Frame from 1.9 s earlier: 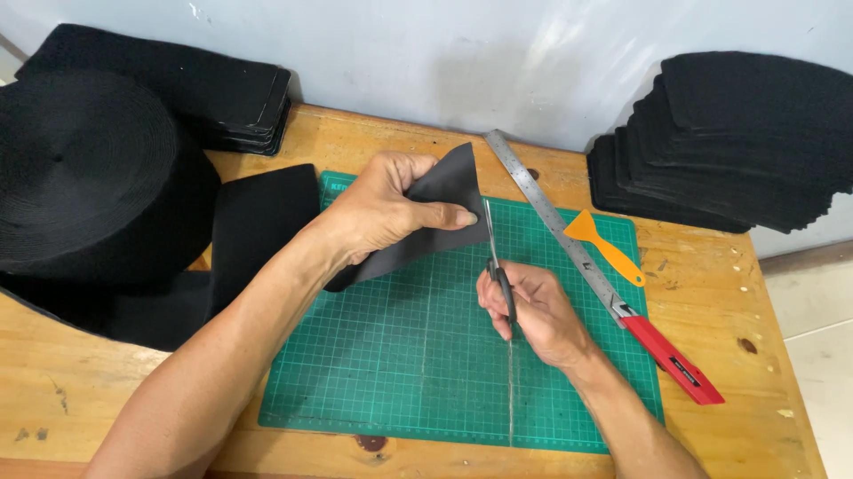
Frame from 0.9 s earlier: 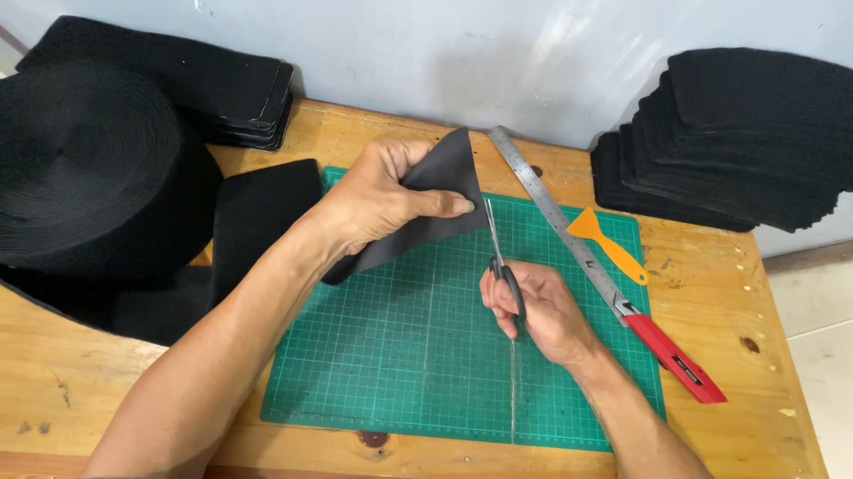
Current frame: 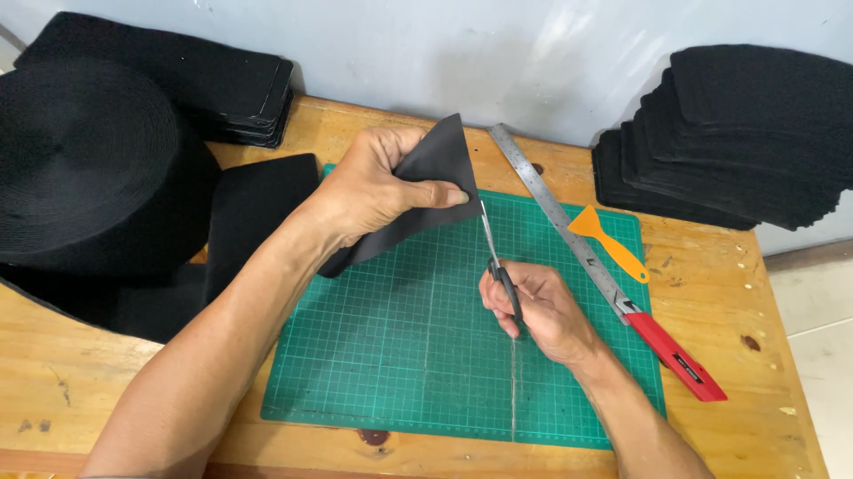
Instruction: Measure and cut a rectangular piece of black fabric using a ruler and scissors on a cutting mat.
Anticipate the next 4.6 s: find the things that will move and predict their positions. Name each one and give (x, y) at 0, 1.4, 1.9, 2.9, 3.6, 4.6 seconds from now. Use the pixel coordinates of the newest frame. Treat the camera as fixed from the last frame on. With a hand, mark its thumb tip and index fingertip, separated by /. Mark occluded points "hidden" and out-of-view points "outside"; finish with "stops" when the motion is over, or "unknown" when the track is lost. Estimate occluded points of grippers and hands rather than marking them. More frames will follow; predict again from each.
rectangular black fabric piece: (408, 221) (405, 217) (404, 219) (417, 243) stops
left hand: (468, 200)/(459, 176) (459, 198)/(455, 171) (460, 201)/(453, 175) (487, 222)/(477, 201) (475, 204)/(466, 204) (475, 202)/(466, 200)
right hand: (487, 287)/(490, 306) (485, 293)/(491, 309) (483, 287)/(492, 308) (488, 280)/(490, 298) (499, 275)/(493, 297) (491, 283)/(487, 299)

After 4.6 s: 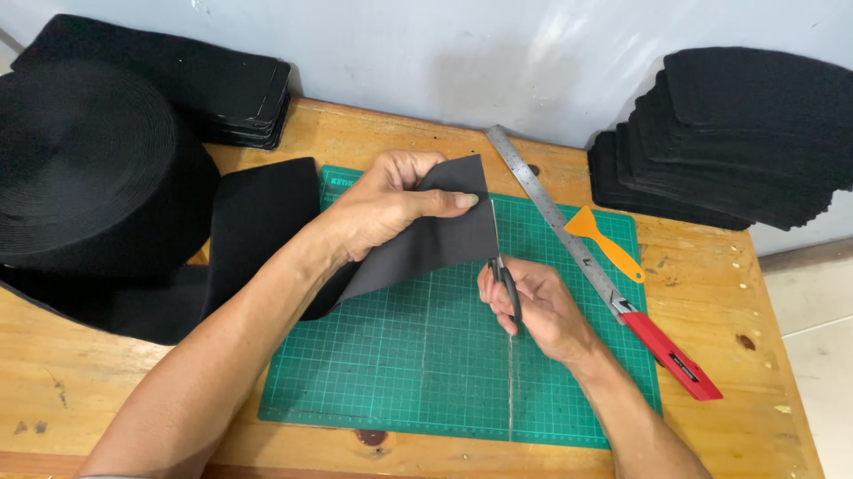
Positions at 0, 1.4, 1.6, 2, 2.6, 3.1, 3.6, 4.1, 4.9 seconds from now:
rectangular black fabric piece: (411, 246) (413, 257) (413, 258) (413, 260) (414, 263) (414, 266) (415, 268) (414, 266) (405, 246)
left hand: (472, 203)/(462, 200) (478, 207)/(471, 211) (478, 208)/(472, 211) (477, 212)/(472, 215) (479, 215)/(475, 217) (482, 220)/(476, 221) (484, 223)/(481, 224) (481, 222)/(478, 224) (460, 200)/(454, 197)

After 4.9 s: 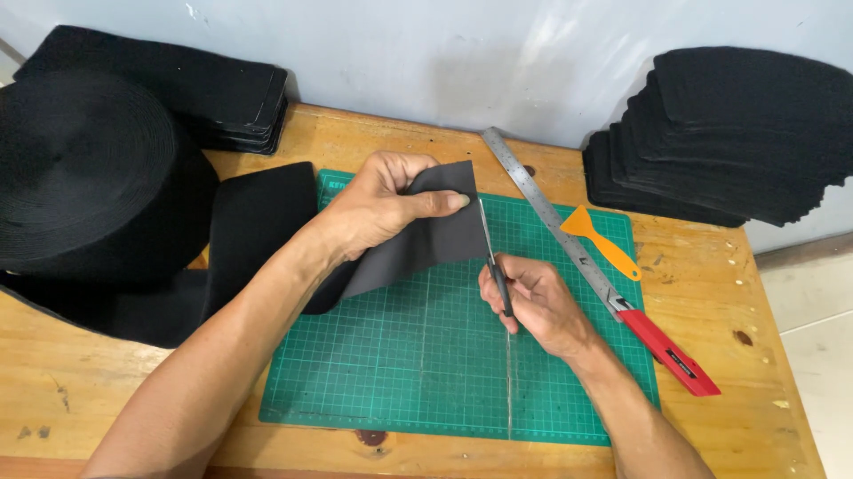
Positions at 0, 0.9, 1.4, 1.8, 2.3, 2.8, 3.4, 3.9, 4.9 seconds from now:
rectangular black fabric piece: (401, 247) (392, 236) (403, 283) (418, 265) (449, 208) (401, 159) (464, 215) (462, 205) (439, 161)
black-handled scissors: (492, 259) (492, 260) (539, 228) (527, 221) (552, 216) (514, 244) (512, 232) (525, 230) (502, 253)
left hand: (456, 201)/(449, 198) (447, 183)/(437, 180) (470, 255)/(466, 246) (483, 268)/(476, 217) (492, 227)/(478, 223) (454, 193)/(430, 138) (495, 241)/(436, 189) (489, 239)/(482, 182) (466, 196)/(449, 128)
right hand: (482, 283)/(487, 302) (482, 284)/(490, 306) (515, 244)/(506, 246) (507, 255)/(527, 234) (520, 242)/(545, 229) (503, 263)/(496, 273) (498, 259)/(522, 241) (506, 255)/(514, 250) (490, 281)/(495, 299)

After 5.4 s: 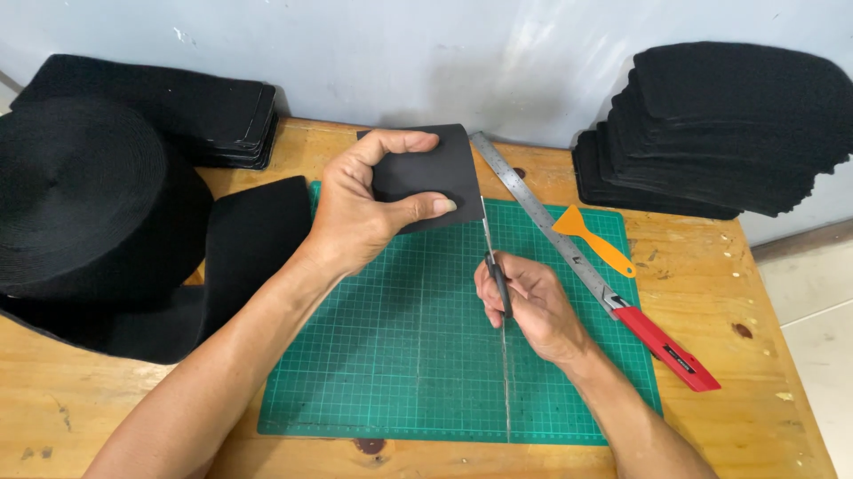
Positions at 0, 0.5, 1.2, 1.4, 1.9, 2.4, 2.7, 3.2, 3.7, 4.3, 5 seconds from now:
rectangular black fabric piece: (425, 170) (429, 175) (438, 186) (439, 187) (442, 191) (447, 200) (434, 184) (418, 167) (419, 167) (440, 186) (449, 196)
left hand: (452, 203)/(431, 138) (458, 212)/(438, 145) (468, 228)/(453, 163) (465, 228)/(454, 164) (466, 233)/(457, 170) (473, 245)/(465, 179) (464, 223)/(450, 158) (446, 199)/(426, 134) (448, 201)/(426, 133) (469, 234)/(458, 161) (472, 240)/(462, 169)

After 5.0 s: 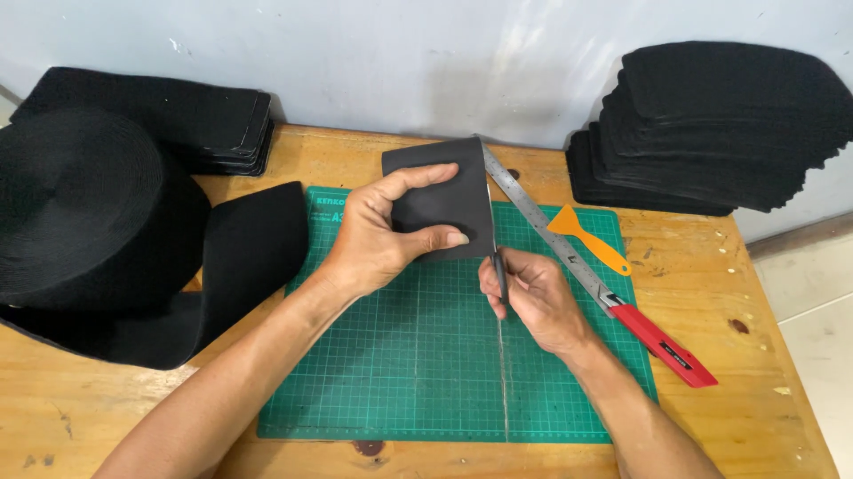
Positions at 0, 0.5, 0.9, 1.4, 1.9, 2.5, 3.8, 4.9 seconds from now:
rectangular black fabric piece: (440, 198) (458, 222) (430, 194) (412, 174) (422, 185) (425, 190) (447, 214) (426, 192)
black-handled scissors: (497, 253) (532, 228) (524, 232) (492, 254) (492, 259) (493, 257) (501, 252) (494, 256)
left hand: (463, 241)/(452, 171) (470, 233)/(467, 183) (443, 205)/(429, 162) (433, 196)/(412, 136) (442, 205)/(423, 144) (447, 212)/(430, 153) (461, 234)/(451, 173) (445, 212)/(429, 151)
right hand: (482, 270)/(484, 289) (503, 250)/(511, 247) (498, 253)/(494, 256) (483, 279)/(478, 293) (478, 281)/(483, 298) (478, 285)/(483, 297) (487, 272)/(495, 294) (483, 281)/(487, 295)

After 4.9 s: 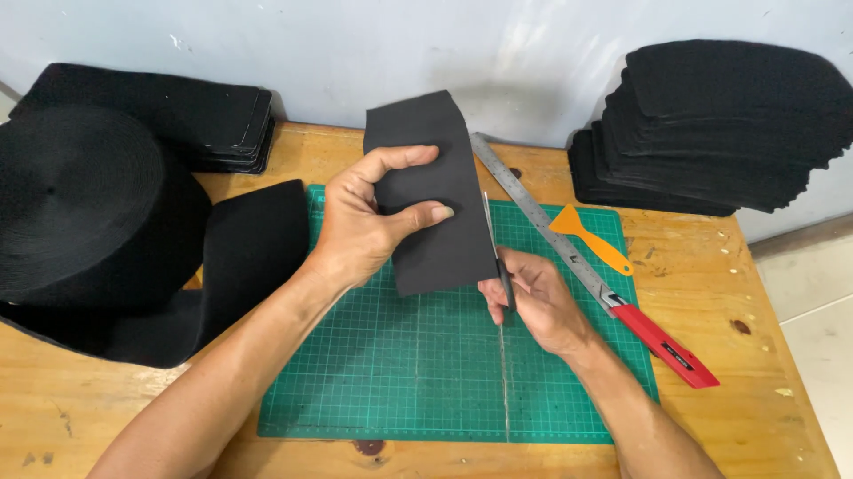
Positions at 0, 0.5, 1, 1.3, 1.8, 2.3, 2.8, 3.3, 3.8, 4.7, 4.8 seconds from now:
rectangular black fabric piece: (429, 190) (436, 199) (425, 197) (420, 217) (406, 194) (414, 200) (421, 208) (427, 218) (432, 223) (414, 204) (417, 210)
black-handled scissors: (497, 255) (511, 239) (507, 245) (503, 258) (488, 262) (485, 260) (490, 257) (491, 255) (493, 253) (486, 261) (487, 260)
left hand: (448, 210)/(432, 149) (454, 218)/(440, 158) (423, 186)/(364, 152) (437, 199)/(422, 176) (433, 185)/(415, 166) (444, 194)/(425, 173) (451, 202)/(431, 179) (455, 210)/(438, 185) (459, 218)/(444, 190) (443, 199)/(425, 177) (448, 204)/(429, 180)
right hand: (485, 281)/(489, 295) (501, 258)/(487, 278) (482, 274)/(500, 252) (479, 286)/(496, 262) (478, 288)/(476, 294) (477, 285)/(483, 299) (484, 276)/(490, 291) (483, 273)/(492, 293) (478, 275)/(487, 294) (477, 286)/(478, 300) (475, 282)/(481, 301)

